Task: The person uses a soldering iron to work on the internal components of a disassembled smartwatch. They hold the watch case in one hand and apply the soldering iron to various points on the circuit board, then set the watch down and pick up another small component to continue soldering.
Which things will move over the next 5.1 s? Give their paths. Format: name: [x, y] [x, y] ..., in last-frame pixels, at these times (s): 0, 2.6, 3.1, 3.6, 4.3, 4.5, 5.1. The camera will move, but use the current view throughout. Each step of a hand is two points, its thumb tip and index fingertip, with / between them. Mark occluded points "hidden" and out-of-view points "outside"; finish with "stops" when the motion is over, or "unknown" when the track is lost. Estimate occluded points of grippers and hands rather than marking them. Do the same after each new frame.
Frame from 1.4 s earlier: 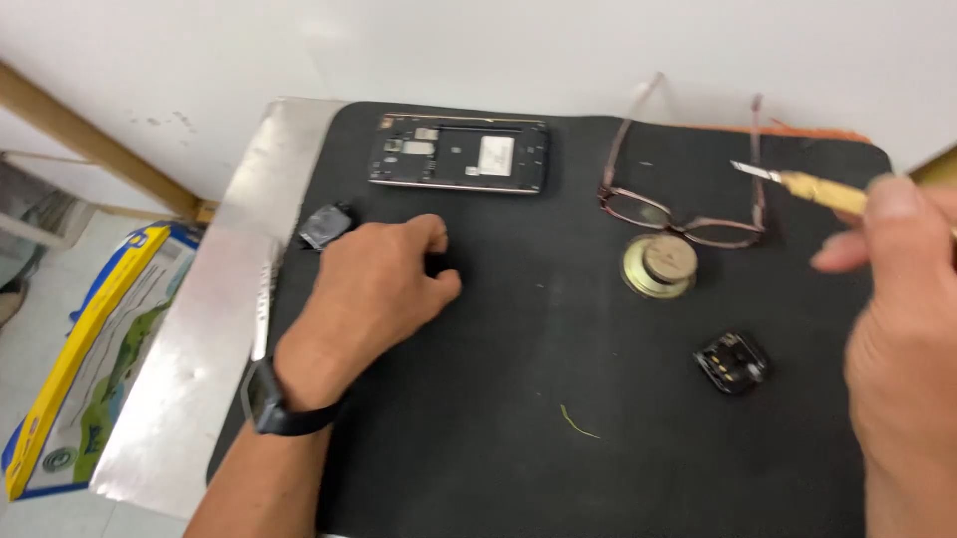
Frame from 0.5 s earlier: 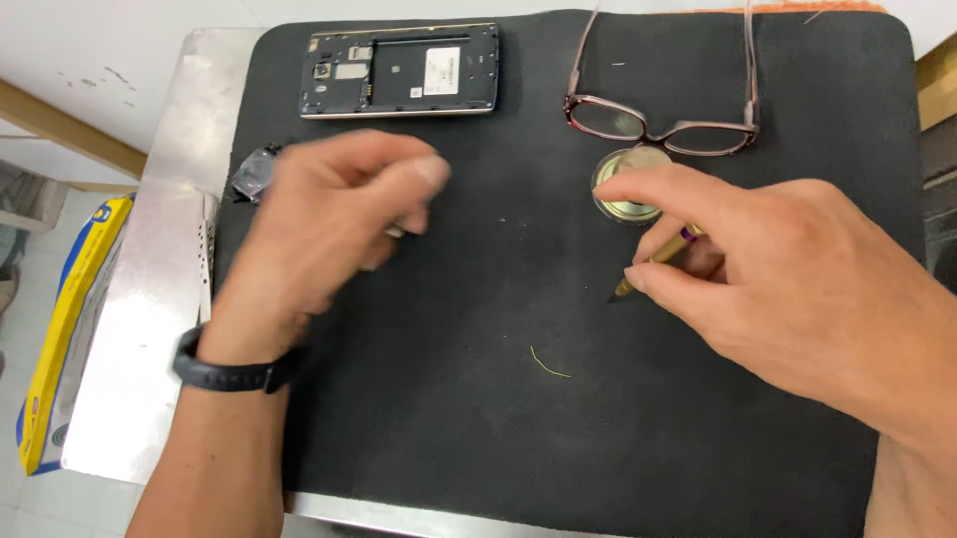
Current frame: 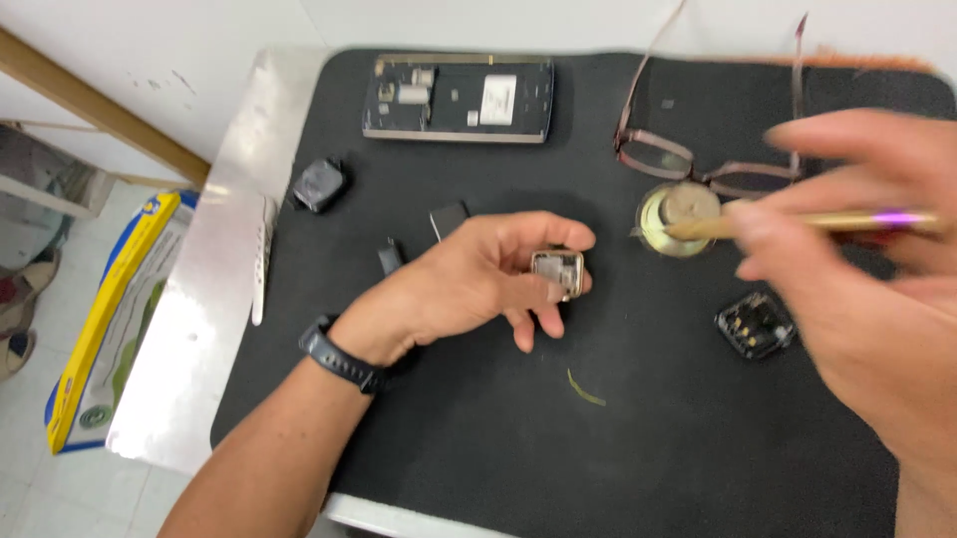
gold precision screwdriver with purple band: [800, 224] hidden hidden hidden [696, 287] [724, 269] [694, 265]
opened gold smartwatch case: [556, 273] [567, 308] [540, 224] [551, 319] [567, 240] stops
left hand: [561, 289]/[590, 248] [576, 300]/[591, 309] [535, 211]/[553, 208] [561, 312]/[572, 327] [560, 251]/[594, 207] stops

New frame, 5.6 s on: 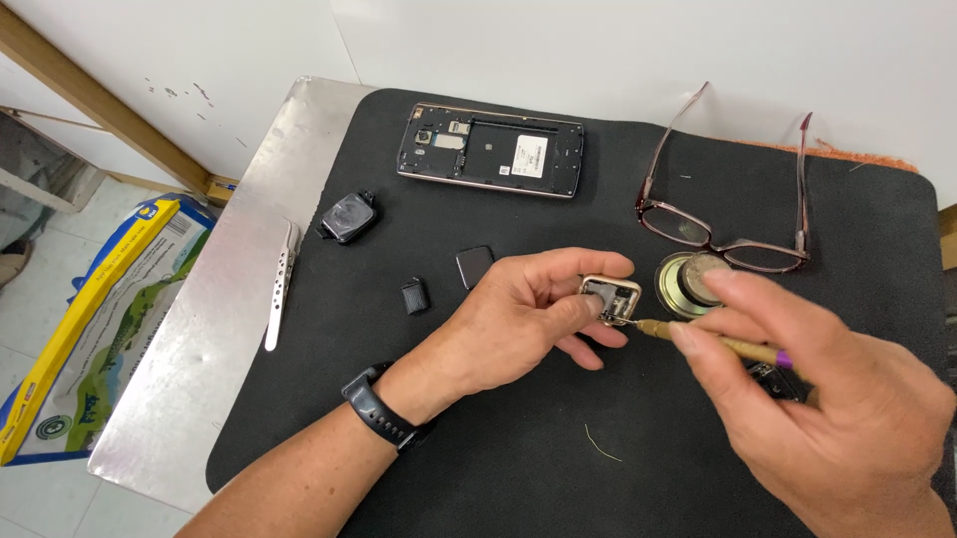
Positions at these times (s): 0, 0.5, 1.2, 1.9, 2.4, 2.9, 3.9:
gold precision screwdriver with purple band: [721, 342] [727, 351] [737, 351] [735, 341] [783, 344] [785, 336] [794, 344]
opened gold smartwatch case: [609, 300] [621, 298] [617, 296] [622, 292] [618, 290] [627, 306] [637, 310]
left hand: [600, 300]/[635, 270] [598, 300]/[644, 277] [592, 299]/[646, 276] [597, 302]/[644, 264] [600, 295]/[635, 247] [603, 303]/[646, 266] [619, 347]/[663, 270]
right hand: [694, 302]/[729, 267] [716, 365]/[735, 279] [720, 363]/[746, 293] [712, 351]/[738, 289] [753, 315]/[830, 263] [758, 304]/[832, 261] [770, 314]/[851, 268]

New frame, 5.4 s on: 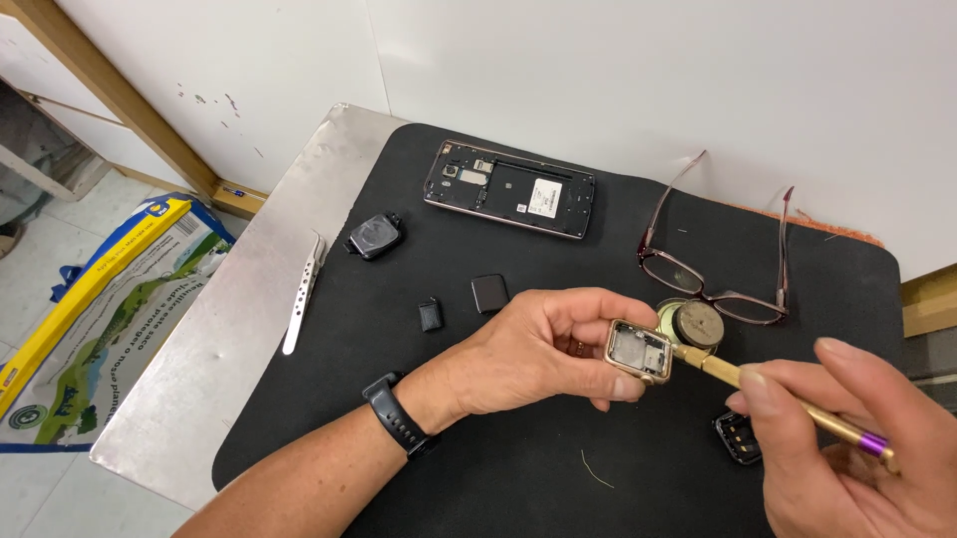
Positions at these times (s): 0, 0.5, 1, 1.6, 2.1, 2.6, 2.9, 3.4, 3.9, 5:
gold precision screwdriver with purple band: [785, 399] [794, 398] [781, 393] [791, 393] [795, 400] [793, 403] [794, 402] [784, 401] [764, 391] [775, 395]
left hand: [631, 393]/[663, 327] [629, 389]/[661, 325] [631, 385]/[658, 324] [633, 382]/[656, 323] [630, 378]/[657, 328] [628, 376]/[658, 328] [629, 377]/[661, 330] [627, 376]/[660, 331] [623, 369]/[657, 328] [625, 369]/[655, 321]
right hand: [753, 375]/[827, 339] [768, 368]/[842, 336] [752, 377]/[810, 332] [768, 374]/[830, 327] [770, 377]/[841, 336] [770, 383]/[836, 339] [769, 378]/[837, 335] [761, 381]/[818, 325] [743, 379]/[787, 306] [751, 376]/[812, 317]

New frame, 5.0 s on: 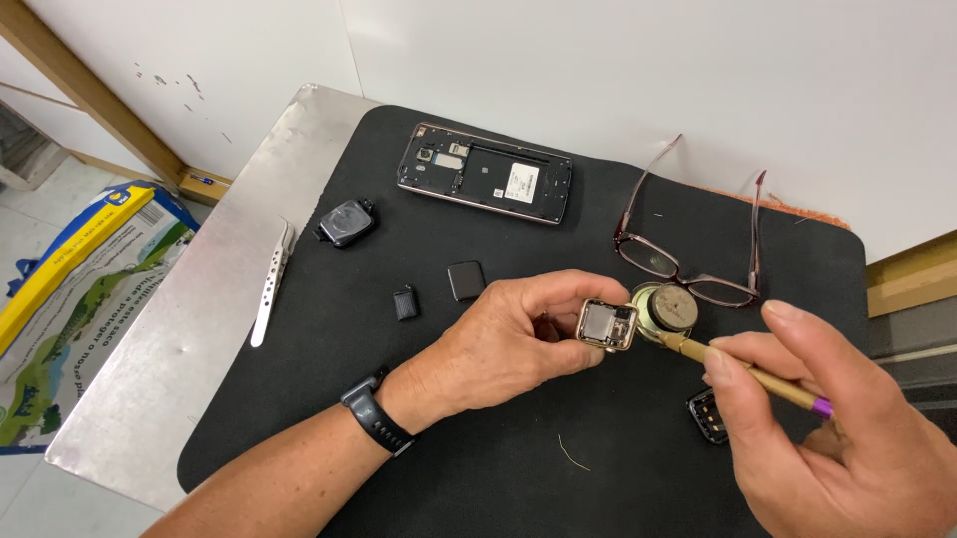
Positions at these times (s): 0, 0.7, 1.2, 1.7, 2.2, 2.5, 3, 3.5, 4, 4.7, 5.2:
gold precision screwdriver with purple band: [748, 374] [755, 368] [751, 367] [766, 376] [728, 401] [712, 414] [700, 418] [704, 412] [696, 409] [683, 409] [686, 407]
left hand: [602, 352]/[632, 303] [599, 354]/[634, 305] [597, 349]/[631, 300] [603, 350]/[628, 288] [590, 367]/[632, 300] [586, 371]/[631, 308] [587, 351]/[633, 304] [585, 325]/[641, 298] [585, 329]/[628, 304] [593, 332]/[630, 320] [599, 336]/[634, 325]
right hand: [724, 356]/[783, 296] [729, 345]/[793, 294] [727, 340]/[784, 292] [729, 362]/[808, 303] [708, 388]/[795, 349] [683, 404]/[721, 374] [669, 397]/[692, 378] [681, 390]/[697, 372] [678, 386]/[698, 376] [666, 386]/[676, 381] [663, 389]/[715, 354]

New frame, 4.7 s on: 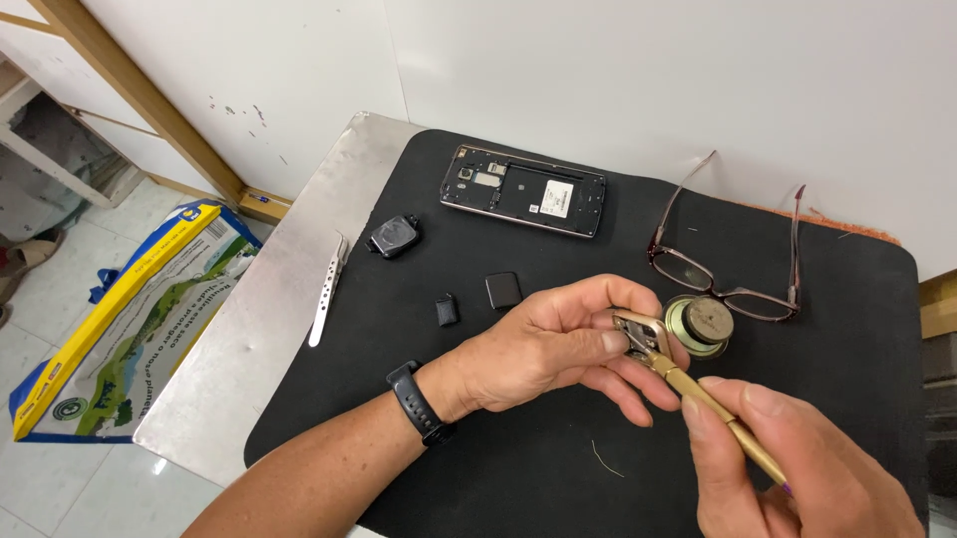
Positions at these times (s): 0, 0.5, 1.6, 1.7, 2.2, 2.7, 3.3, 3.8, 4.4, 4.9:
gold precision screwdriver with purple band: [718, 412] [721, 411] [727, 410] [725, 408] [728, 407] [726, 359] [706, 338] [708, 337] [706, 334] [734, 345]
opened gold smartwatch case: [640, 338] [646, 343] [642, 333] [640, 332] [644, 337] [628, 329] [617, 309] [617, 306] [612, 305] [628, 310]
left hand: [628, 335]/[664, 325] [634, 340]/[668, 331] [618, 319]/[673, 310] [618, 320]/[673, 309] [621, 316]/[676, 317] [614, 301]/[652, 311] [603, 286]/[637, 288] [601, 284]/[639, 281] [598, 282]/[633, 275] [608, 296]/[647, 282]
right hand: [700, 390]/[710, 385] [698, 394]/[749, 359] [709, 407]/[764, 349] [706, 412]/[764, 347] [709, 399]/[772, 342] [705, 335]/[748, 298] [702, 318]/[728, 307] [706, 316]/[740, 300] [700, 309]/[734, 304] [732, 321]/[781, 298]

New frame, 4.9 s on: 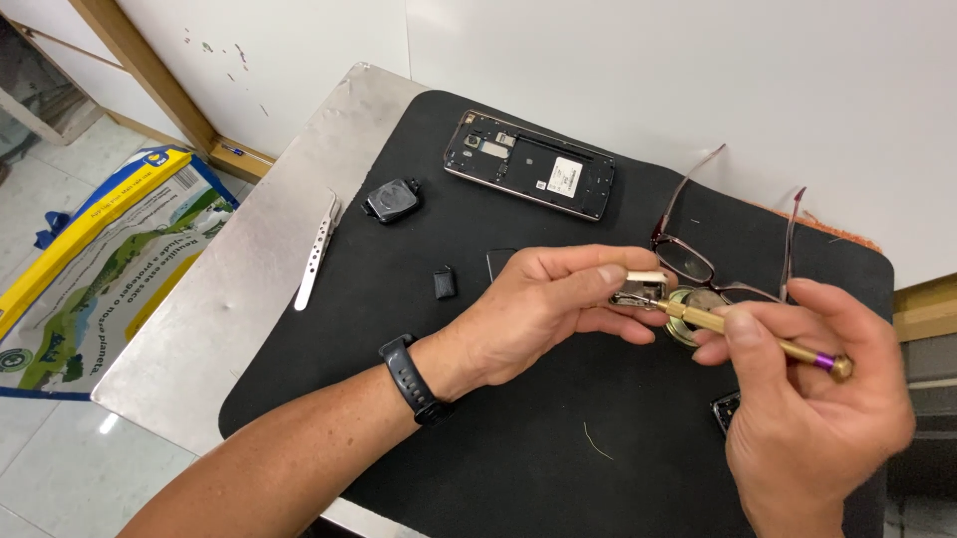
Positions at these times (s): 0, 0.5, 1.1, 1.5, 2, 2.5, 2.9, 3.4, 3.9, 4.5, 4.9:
gold precision screwdriver with purple band: [739, 332] [754, 352] [751, 362] [760, 345] [761, 349] [759, 346] [657, 393] [642, 377] [638, 369] [631, 370] [634, 377]
opened gold smartwatch case: [637, 290] [640, 292] [637, 293] [627, 296] [612, 293] [605, 291] [605, 301] [658, 328] [660, 335] [659, 333] [666, 322]
left hand: [620, 273]/[657, 263] [621, 275]/[662, 269] [617, 271]/[656, 265] [619, 270]/[649, 269] [605, 269]/[633, 281] [600, 269]/[622, 288] [598, 273]/[621, 284] [644, 335]/[690, 321] [656, 336]/[681, 331] [655, 332]/[680, 321] [648, 321]/[678, 306]
right hand: [739, 307]/[792, 288] [746, 320]/[804, 310] [741, 327]/[800, 322] [758, 314]/[812, 301] [762, 312]/[814, 302] [761, 308]/[810, 296] [649, 349]/[653, 308] [650, 339]/[653, 302] [655, 349]/[653, 304] [651, 348]/[647, 308] [629, 331]/[633, 323]

